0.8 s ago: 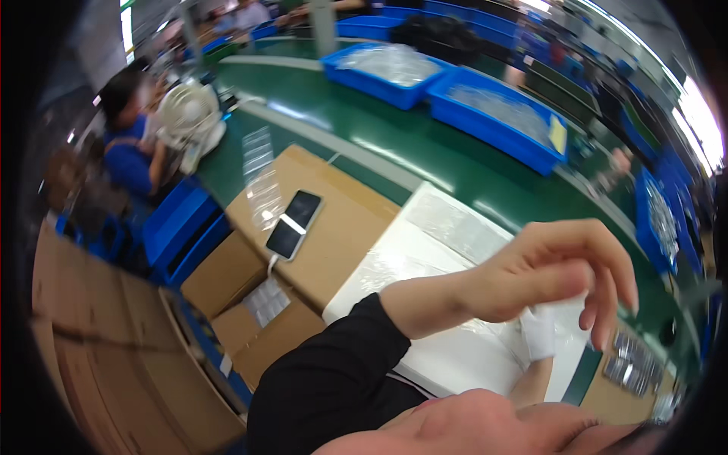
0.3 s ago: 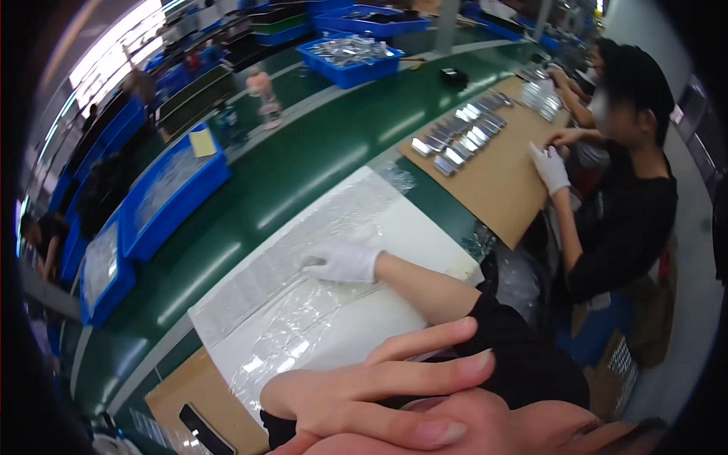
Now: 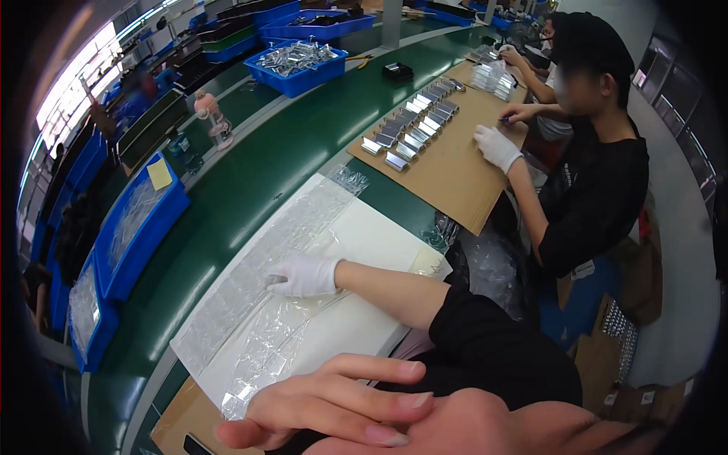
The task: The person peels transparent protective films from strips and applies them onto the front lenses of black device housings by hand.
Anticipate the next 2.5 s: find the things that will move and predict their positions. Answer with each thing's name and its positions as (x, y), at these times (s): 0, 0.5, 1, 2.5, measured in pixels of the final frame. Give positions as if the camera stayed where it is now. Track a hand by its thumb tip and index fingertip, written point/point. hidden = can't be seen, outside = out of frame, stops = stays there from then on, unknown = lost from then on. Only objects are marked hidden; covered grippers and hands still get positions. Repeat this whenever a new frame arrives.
left hand: outside (298, 399)/(427, 356) (325, 405)/(365, 328) (248, 303)/(228, 261)
right hand: (276, 286)/(274, 283) (277, 288)/(274, 285) (278, 285)/(276, 282) (286, 255)/(286, 250)

